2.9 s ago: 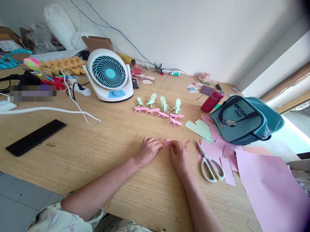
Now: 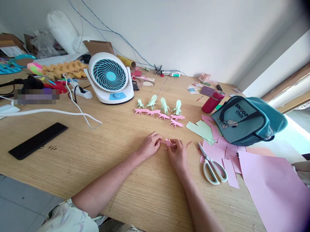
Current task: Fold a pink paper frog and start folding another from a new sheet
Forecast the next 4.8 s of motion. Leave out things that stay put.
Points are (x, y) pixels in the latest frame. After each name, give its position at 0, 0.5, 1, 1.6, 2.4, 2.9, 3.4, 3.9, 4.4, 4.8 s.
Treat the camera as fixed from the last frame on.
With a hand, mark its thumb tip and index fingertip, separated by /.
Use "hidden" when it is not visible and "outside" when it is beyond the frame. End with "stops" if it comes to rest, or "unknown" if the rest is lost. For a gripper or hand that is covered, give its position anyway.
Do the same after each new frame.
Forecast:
small pink paper frog: (169, 142) (168, 143) (168, 143) (168, 143) (168, 143) (168, 144) (168, 136) stops
white-handled scissors: (210, 164) (210, 164) (210, 164) (208, 161) (251, 179) stops
small pink paper sheet: (215, 153) (215, 153) (215, 153) (215, 153) (215, 153) (213, 156) (213, 156) (196, 182) (186, 210) (170, 173)
left hand: (158, 141)/(163, 141) (154, 140)/(159, 140) (154, 139)/(159, 139) (153, 139)/(159, 139) (151, 141)/(155, 141) (168, 145)/(172, 144) (169, 134)/(172, 137) (160, 155)/(167, 153) (163, 154)/(166, 156) (163, 145)/(171, 152)
right hand: (168, 143)/(169, 143) (194, 155)/(193, 152) (181, 163)/(177, 163) (211, 167)/(213, 163) (252, 182)/(255, 180) (216, 168)/(215, 161) (211, 166)/(210, 157) (185, 221)/(187, 196) (208, 217)/(198, 209) (183, 158)/(186, 168)

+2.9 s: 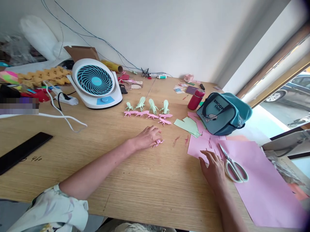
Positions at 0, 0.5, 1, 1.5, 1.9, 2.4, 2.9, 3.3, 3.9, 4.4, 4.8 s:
small pink paper frog: (158, 142) (157, 134) stops
small pink paper sheet: (198, 147) (198, 147) (184, 172) (173, 194) (159, 166) (161, 154) (158, 154) (161, 154) (165, 149) (160, 143) (161, 144)
left hand: (158, 142)/(161, 141) (158, 132)/(161, 134) (150, 152)/(157, 150) (153, 151)/(156, 152) (151, 141)/(160, 148) (155, 151)/(155, 148) (151, 145)/(150, 143) (146, 141)/(150, 139) (154, 153)/(158, 148) (153, 150)/(153, 142) (152, 149)/(154, 143)
right hand: (201, 157)/(200, 152) (197, 156)/(196, 149) (177, 208)/(177, 185) (191, 196)/(183, 192) (170, 151)/(173, 160) (172, 148)/(172, 155) (171, 150)/(173, 156) (174, 146)/(172, 149) (179, 145)/(178, 142) (176, 148)/(173, 144) (173, 153)/(171, 146)

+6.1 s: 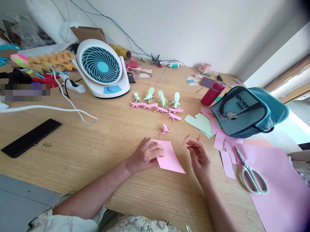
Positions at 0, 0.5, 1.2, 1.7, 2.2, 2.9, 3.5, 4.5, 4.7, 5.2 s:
small pink paper sheet: (167, 157) (160, 161) (163, 169) (157, 165) (156, 162) (166, 168) (167, 169) (161, 163) (165, 158) (174, 152)
left hand: (164, 159)/(164, 157) (160, 173)/(161, 170) (159, 177)/(157, 179) (167, 181)/(164, 182) (168, 176)/(166, 179) (165, 165)/(163, 169) (164, 162)/(165, 164) (173, 163)/(168, 162) (175, 154)/(169, 156) (177, 154)/(175, 158)
right hand: (191, 148)/(189, 143) (172, 186)/(168, 175) (178, 182)/(171, 179) (176, 182)/(171, 182) (176, 180)/(173, 182) (176, 178)/(175, 181) (179, 178)/(177, 178) (179, 161)/(179, 157) (179, 153)/(178, 145) (181, 152)/(178, 149)

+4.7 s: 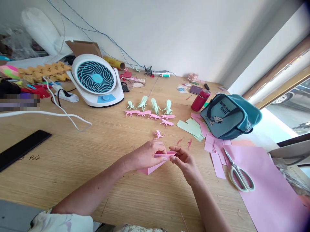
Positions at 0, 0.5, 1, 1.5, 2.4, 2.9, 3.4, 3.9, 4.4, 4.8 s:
small pink paper sheet: (158, 162) (167, 157) (169, 156) (170, 156) (171, 157) (166, 156) (165, 156) (165, 156) (163, 157) (162, 159)
left hand: (167, 158)/(162, 160) (170, 158)/(168, 162) (171, 156)/(168, 161) (168, 157)/(167, 162) (169, 158)/(168, 163) (164, 151)/(162, 155) (162, 150)/(160, 152) (165, 151)/(166, 146) (163, 151)/(163, 154) (162, 153)/(163, 156)
right hand: (171, 156)/(171, 149) (173, 156)/(170, 153) (175, 154)/(172, 152) (176, 154)/(175, 154) (176, 155)/(175, 156) (181, 151)/(181, 155) (181, 152)/(181, 155) (182, 152)/(182, 155) (177, 154)/(179, 154) (173, 157)/(172, 153)

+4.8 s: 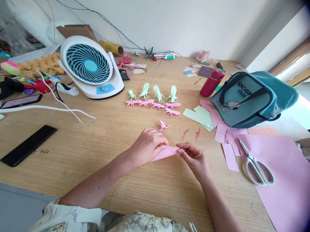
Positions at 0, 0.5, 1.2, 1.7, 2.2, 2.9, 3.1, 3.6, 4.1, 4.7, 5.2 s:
small pink paper sheet: (166, 152) (164, 157) (163, 157) (158, 150) (152, 150) (153, 149) stops
left hand: (166, 146)/(167, 149) (164, 149)/(165, 153) (165, 150)/(165, 152) (167, 162)/(168, 158) (166, 173)/(168, 157) (165, 180)/(169, 157) (165, 181)/(169, 156) (165, 182)/(171, 157) (165, 181)/(171, 158) (164, 182)/(170, 158) (163, 187)/(170, 158)
right hand: (178, 151)/(177, 146) (176, 154)/(177, 158) (176, 157)/(171, 155) (175, 158)/(168, 159) (174, 160)/(166, 157) (174, 160)/(165, 153) (174, 160)/(165, 152) (179, 162)/(168, 154) (183, 173)/(173, 159) (178, 173)/(171, 160) (175, 175)/(171, 161)

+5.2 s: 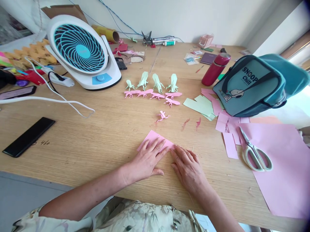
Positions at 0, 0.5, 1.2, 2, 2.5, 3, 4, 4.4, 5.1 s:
small pink paper sheet: (155, 139) (154, 139) (155, 140) (156, 143) (154, 144) (154, 144) (156, 143) (154, 148) (155, 162)
left hand: (163, 174)/(170, 148) (164, 176)/(170, 148) (163, 177)/(169, 151) (152, 178)/(160, 153) (142, 182)/(149, 156) (142, 182)/(150, 157) (154, 185)/(159, 153) (147, 178)/(152, 159) (146, 185)/(150, 160)
right hand: (175, 163)/(171, 150) (176, 157)/(168, 145) (176, 159)/(167, 148) (175, 159)/(167, 147) (175, 158)/(168, 148) (165, 165)/(160, 152) (171, 164)/(171, 149) (172, 164)/(168, 151) (165, 173)/(163, 161)

